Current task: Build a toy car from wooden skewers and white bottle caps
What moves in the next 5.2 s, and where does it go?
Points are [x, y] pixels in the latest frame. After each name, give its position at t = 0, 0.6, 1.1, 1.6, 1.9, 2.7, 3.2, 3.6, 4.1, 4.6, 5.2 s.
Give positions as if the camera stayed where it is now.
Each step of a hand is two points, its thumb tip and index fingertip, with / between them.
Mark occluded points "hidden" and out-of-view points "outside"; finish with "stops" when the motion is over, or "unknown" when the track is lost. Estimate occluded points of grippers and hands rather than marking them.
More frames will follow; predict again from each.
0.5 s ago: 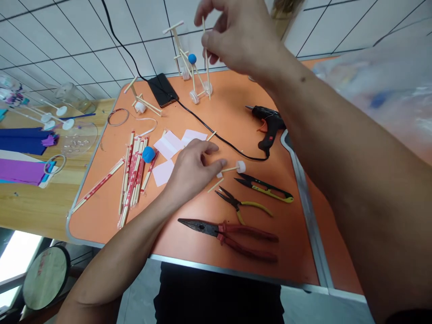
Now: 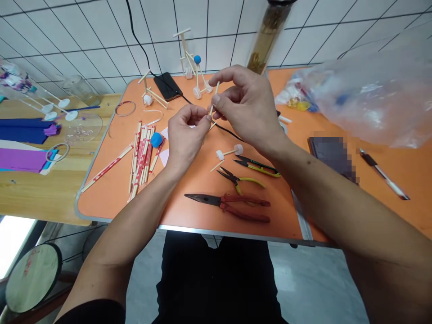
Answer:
short wooden skewer: [213, 103] [210, 104] [197, 110] [196, 114] [196, 112] [206, 119] [210, 126] [209, 126] [213, 126] stops
red-handled long-nose pliers: [223, 202] [223, 202] [222, 203] [261, 162] [250, 116] [230, 121] [227, 126] [227, 128] [231, 128] stops
left hand: [212, 115]/[207, 118] [207, 116]/[203, 119] [202, 107]/[194, 112] [199, 114]/[194, 114] [200, 113]/[195, 112] [212, 118]/[207, 118] [214, 127]/[210, 125] [213, 127]/[210, 126] [218, 128]/[215, 128] stops
right hand: [207, 98]/[211, 91] [212, 105]/[206, 86] [229, 213]/[231, 201] [255, 173]/[250, 175] [242, 129]/[237, 133] [231, 138]/[223, 122] [233, 138]/[222, 123] [234, 137]/[225, 129] [232, 135]/[233, 138] [232, 139]/[239, 142] [234, 140]/[225, 128]

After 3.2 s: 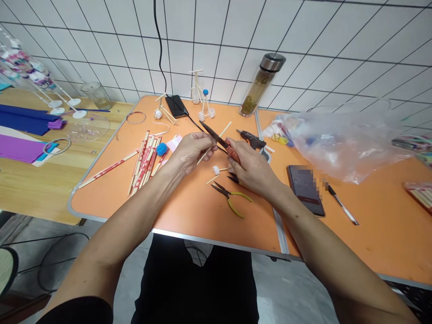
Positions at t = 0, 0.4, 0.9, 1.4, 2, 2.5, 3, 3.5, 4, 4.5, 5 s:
short wooden skewer: [213, 144] [212, 144] [216, 145] [217, 146] [215, 148] [215, 149] [214, 148] [214, 148] [207, 148] [190, 130] [190, 94]
red-handled long-nose pliers: [226, 147] [226, 148] [229, 149] [230, 149] [229, 150] [228, 151] [228, 151] [230, 151] [243, 139] [249, 143] [253, 139]
left hand: [217, 145]/[214, 144] [216, 146]/[214, 144] [219, 147]/[217, 146] [219, 147]/[218, 147] [217, 147]/[216, 146] [216, 149]/[215, 148] [216, 148]/[216, 147] [217, 148]/[214, 146] [213, 140]/[212, 137] [195, 114]/[188, 117] [194, 97]/[188, 88]
right hand: [230, 156]/[222, 143] [230, 156]/[223, 149] [230, 154]/[230, 157] [229, 157]/[235, 160] [230, 159]/[224, 148] [231, 159]/[224, 154] [232, 160]/[229, 160] [232, 161]/[236, 163] [243, 150]/[241, 152] [252, 151]/[249, 154] [256, 145]/[253, 151]

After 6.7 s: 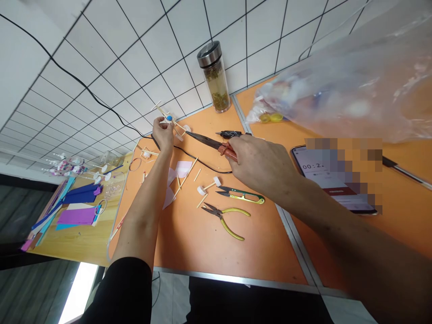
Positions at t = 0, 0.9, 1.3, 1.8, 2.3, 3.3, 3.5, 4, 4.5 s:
short wooden skewer: [166, 122] [166, 121] [166, 121] [165, 121] [164, 124] [170, 120] [170, 120] [169, 138] [179, 167]
red-handled long-nose pliers: [222, 148] [223, 149] [222, 150] [223, 151] [221, 153] [219, 156] [220, 156] [218, 152] [203, 164]
left hand: [172, 125]/[165, 119] [170, 125]/[165, 117] [170, 126]/[165, 117] [169, 125]/[164, 116] [170, 127]/[164, 120] [174, 128]/[170, 119] [175, 128]/[170, 119] [167, 133]/[167, 131] [184, 160]/[179, 164]
right hand: [229, 150]/[230, 155] [230, 150]/[231, 157] [230, 151]/[231, 156] [230, 152]/[232, 157] [228, 154]/[237, 162] [229, 160]/[238, 165] [229, 160]/[238, 165] [223, 160]/[223, 162] [209, 171]/[211, 173]

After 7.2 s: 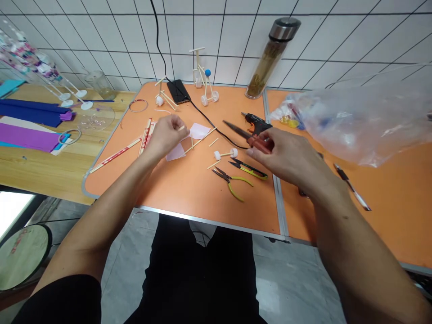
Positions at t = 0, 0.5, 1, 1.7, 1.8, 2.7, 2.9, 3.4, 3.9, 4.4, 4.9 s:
short wooden skewer: hidden hidden [211, 162] [216, 151] [215, 152] [224, 152] stops
red-handled long-nose pliers: [250, 139] [216, 186] stops
long wooden skewer: [200, 140] [201, 139] [243, 125] [239, 132] [237, 134] [244, 128] stops
left hand: [191, 132]/[183, 132] [192, 154]/[186, 157] [235, 148]/[223, 149] [232, 138]/[225, 137] [233, 139]/[224, 138] [238, 143]/[235, 153] [239, 142]/[235, 153] [237, 144]/[231, 153] stops
right hand: [247, 152]/[257, 147] [220, 191]/[223, 185] [234, 120]/[236, 134] [225, 135]/[229, 142] [227, 137]/[228, 142] [227, 126]/[238, 140] [226, 126]/[238, 140] [233, 129]/[233, 138] [232, 130]/[236, 140] [226, 130]/[235, 138] [228, 132]/[234, 138]

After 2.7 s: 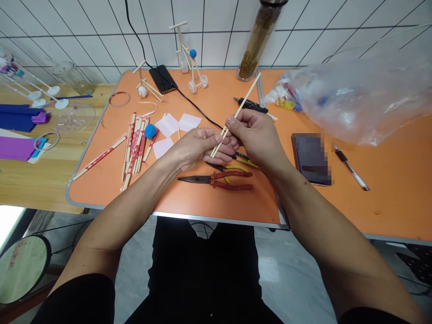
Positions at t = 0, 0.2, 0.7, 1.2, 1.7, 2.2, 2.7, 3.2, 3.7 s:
short wooden skewer: [217, 143] [217, 143] [216, 141] [216, 142] [216, 143] [216, 143] [196, 128] [195, 127] [192, 125]
red-handled long-nose pliers: [213, 180] [213, 180] [213, 180] [213, 180] [213, 180] [213, 180] [213, 180] [211, 182] [250, 147]
long wooden skewer: [237, 114] [236, 114] [235, 114] [235, 115] [235, 114] [235, 114] [208, 96] [207, 92] [202, 87]
left hand: [232, 133]/[230, 144] [233, 131]/[229, 144] [231, 133]/[225, 144] [230, 133]/[228, 145] [227, 133]/[226, 143] [229, 134]/[226, 144] [205, 119]/[204, 125] [205, 119]/[202, 124] [197, 115]/[199, 120]
right hand: [218, 114]/[231, 129] [217, 114]/[231, 129] [225, 117]/[226, 128] [224, 118]/[229, 129] [218, 118]/[228, 127] [220, 121]/[227, 127] [221, 170]/[222, 165] [216, 182]/[216, 178] [257, 168]/[245, 147]

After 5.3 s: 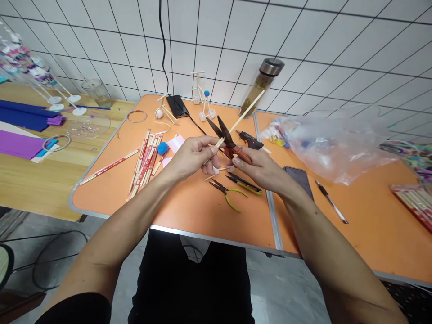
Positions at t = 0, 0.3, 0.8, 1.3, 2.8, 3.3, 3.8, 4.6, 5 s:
short wooden skewer: [216, 147] [215, 147] [215, 148] [214, 151] [197, 139] [202, 144] [211, 151] [219, 153] [217, 152]
red-handled long-nose pliers: [233, 148] [232, 149] [231, 149] [233, 149] [282, 138] [274, 143] [285, 149] stops
long wooden skewer: [238, 122] [236, 125] [232, 127] [234, 128] [199, 139] [204, 145] [214, 153] [221, 156] [220, 155]
left hand: [227, 148]/[227, 150] [226, 149]/[227, 150] [223, 150]/[226, 150] [227, 150]/[226, 150] [208, 132]/[200, 132] [212, 139]/[205, 140] [222, 146]/[214, 148] [232, 152]/[225, 155] [232, 151]/[223, 156]
right hand: [229, 159]/[222, 157] [230, 160]/[225, 160] [230, 160]/[229, 162] [229, 159]/[231, 161] [277, 151]/[280, 141] [267, 153]/[275, 146] [224, 155]/[219, 153] [221, 161]/[220, 166] [219, 162]/[218, 166]

